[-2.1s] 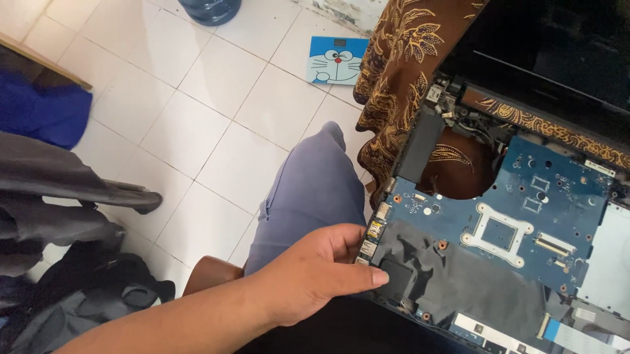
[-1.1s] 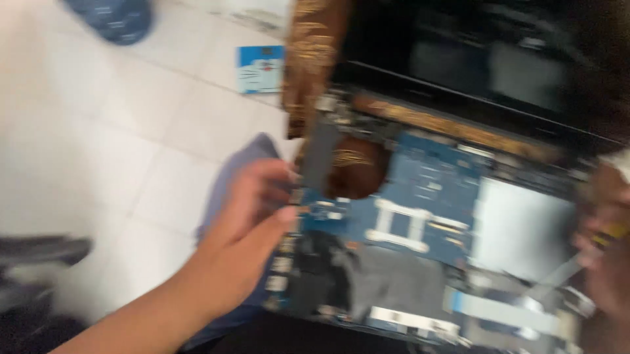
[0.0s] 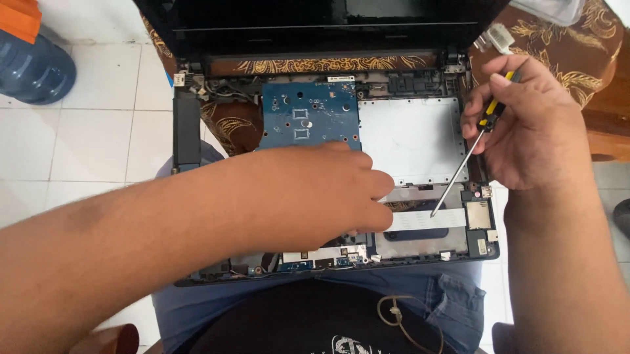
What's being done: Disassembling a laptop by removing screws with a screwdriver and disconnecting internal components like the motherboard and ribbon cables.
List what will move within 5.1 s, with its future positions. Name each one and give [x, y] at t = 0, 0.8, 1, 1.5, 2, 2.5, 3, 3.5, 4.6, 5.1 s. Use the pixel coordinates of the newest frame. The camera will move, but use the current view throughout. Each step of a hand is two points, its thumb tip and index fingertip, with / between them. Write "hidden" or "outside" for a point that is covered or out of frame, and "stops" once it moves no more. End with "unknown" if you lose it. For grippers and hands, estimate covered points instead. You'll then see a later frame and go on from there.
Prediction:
yellow and black screwdriver: [481, 135] [500, 135] [501, 134] [477, 157] [453, 179] [430, 200] [538, 208] [515, 218] [486, 169] [488, 204]
white ribbon cable with blue tip: [423, 219] [423, 219] [423, 219] [423, 219] [397, 227] [408, 227] [487, 237] [466, 241] [411, 218] [411, 218]
left hand: [324, 205]/[351, 230] [341, 282]/[360, 234] [345, 257]/[357, 236] [348, 256]/[353, 235] [350, 257]/[355, 238] [354, 256]/[359, 238] [343, 270]/[355, 241] [346, 283]/[354, 230] [356, 236]/[352, 212] [351, 248]/[348, 206]
right hand: [491, 81]/[491, 72] [499, 76]/[492, 70] [498, 76]/[490, 69] [403, 242]/[399, 202] [402, 225]/[402, 219] [417, 210]/[428, 225] [512, 231]/[505, 237] [483, 231]/[450, 233] [503, 153]/[496, 142] unknown

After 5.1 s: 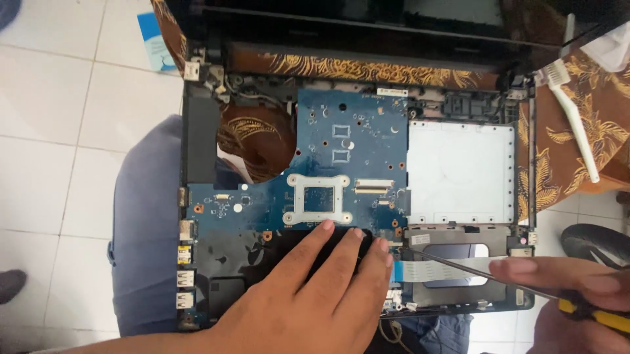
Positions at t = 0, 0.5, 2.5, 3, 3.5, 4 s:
open black laptop: [348, 145] [350, 145] [354, 144] [355, 141] [362, 139] [367, 139]
yellow and black screwdriver: [567, 288] [546, 300] hidden hidden [553, 252] [548, 274]
left hand: [396, 315]/[393, 260] [388, 325]/[396, 268] [360, 297]/[385, 264] [358, 295]/[384, 262] [366, 299]/[393, 270] [422, 306]/[385, 304]

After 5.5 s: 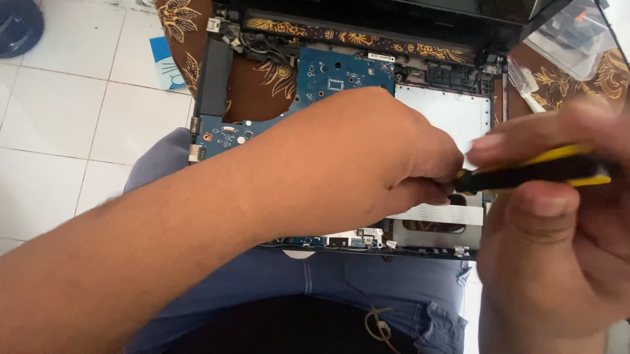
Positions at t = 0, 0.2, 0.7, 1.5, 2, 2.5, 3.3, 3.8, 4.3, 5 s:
yellow and black screwdriver: [472, 181] [475, 175] [487, 168] [495, 171] [487, 169] [513, 151] [535, 116] [520, 140] [528, 141] [493, 173]
left hand: [442, 199]/[424, 196] [446, 194]/[424, 196] [449, 186]/[441, 201] [448, 188]/[413, 188] [448, 192]/[413, 184] [455, 195]/[428, 172] [376, 190]/[366, 206] [377, 201]/[364, 207] [375, 196]/[358, 211] [370, 198]/[363, 206]
right hand: [584, 215]/[573, 170] [598, 184]/[586, 140] [599, 164]/[600, 117] [564, 167]/[578, 103] [570, 133]/[568, 70] [572, 176]/[602, 131] [583, 82]/[603, 46] [544, 112]/[601, 61] [575, 119]/[623, 53] [531, 180]/[599, 124]

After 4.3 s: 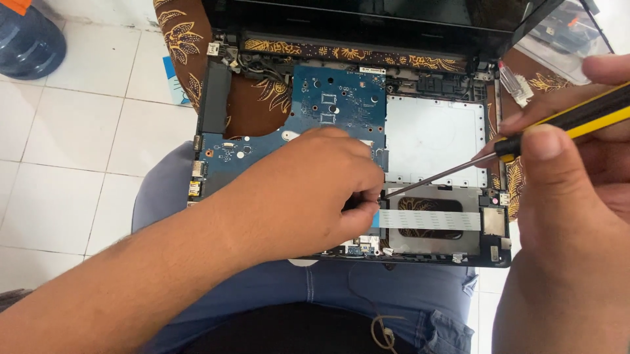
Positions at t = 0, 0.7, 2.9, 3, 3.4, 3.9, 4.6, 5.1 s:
yellow and black screwdriver: [504, 150] [462, 183] hidden outside [538, 198] [501, 192] outside [601, 122]
left hand: [366, 205]/[350, 219] [362, 207]/[356, 214] [379, 195]/[363, 202] [382, 196]/[363, 211] [421, 177]/[410, 198] [405, 153]/[399, 174] [386, 174]/[390, 172] [362, 279]/[381, 178]
right hand: [543, 130]/[588, 65] [500, 189]/[547, 138] unknown

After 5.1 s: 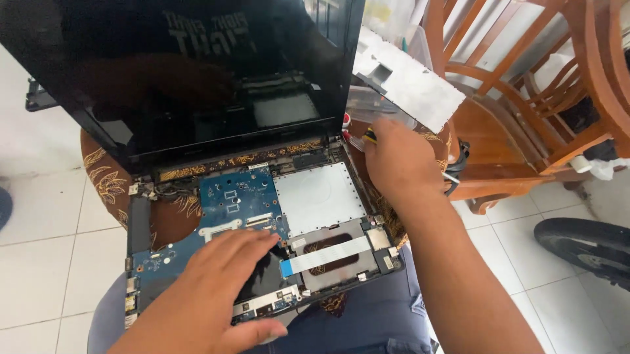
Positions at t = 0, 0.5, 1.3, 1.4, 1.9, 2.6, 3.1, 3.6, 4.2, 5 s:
yellow and black screwdriver: [399, 152] [387, 148] [350, 248] [349, 245] [343, 230] [350, 233] [349, 232] [348, 229] [345, 235] [335, 220]
white ribbon cable with blue tip: [326, 256] [326, 256] [326, 256] [326, 256] [326, 256] [326, 256] [326, 256] [326, 256] [318, 261] [312, 229]
left hand: [285, 326]/[278, 240] [281, 331]/[280, 248] [266, 330]/[267, 272] [268, 328]/[267, 271] [245, 270]/[266, 245] [263, 206]/[271, 208] [267, 219]/[287, 209] [274, 258]/[275, 249] [259, 265]/[266, 254] [252, 258]/[255, 245]
right hand: [375, 142]/[380, 150] [383, 151]/[374, 137] [335, 252]/[326, 232] [320, 244]/[313, 225] [310, 248]/[299, 235] [313, 253]/[304, 241] [310, 251]/[307, 243] [312, 252]/[303, 238] [316, 266]/[317, 256] [317, 227]/[325, 224]

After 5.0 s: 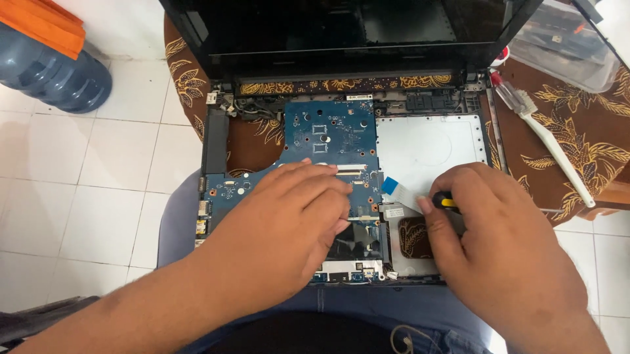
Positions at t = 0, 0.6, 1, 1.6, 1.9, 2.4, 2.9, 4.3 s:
yellow and black screwdriver: [458, 203] [477, 209] outside outside [557, 328] [544, 320] hidden [472, 301]
white ribbon cable with blue tip: [413, 201] [416, 209] [432, 212] stops
left hand: [341, 225]/[347, 209] [345, 309]/[358, 253] [334, 300]/[364, 217] [336, 269]/[362, 236] [345, 287]/[332, 284] [324, 300]/[313, 295] [323, 294]/[309, 287] [324, 301]/[313, 280]
right hand: [430, 205]/[438, 202] [433, 206]/[449, 201] [610, 204]/[599, 199] outside [496, 297]/[520, 282] [502, 282]/[516, 278] [430, 315]/[430, 311] [397, 314]/[402, 289]

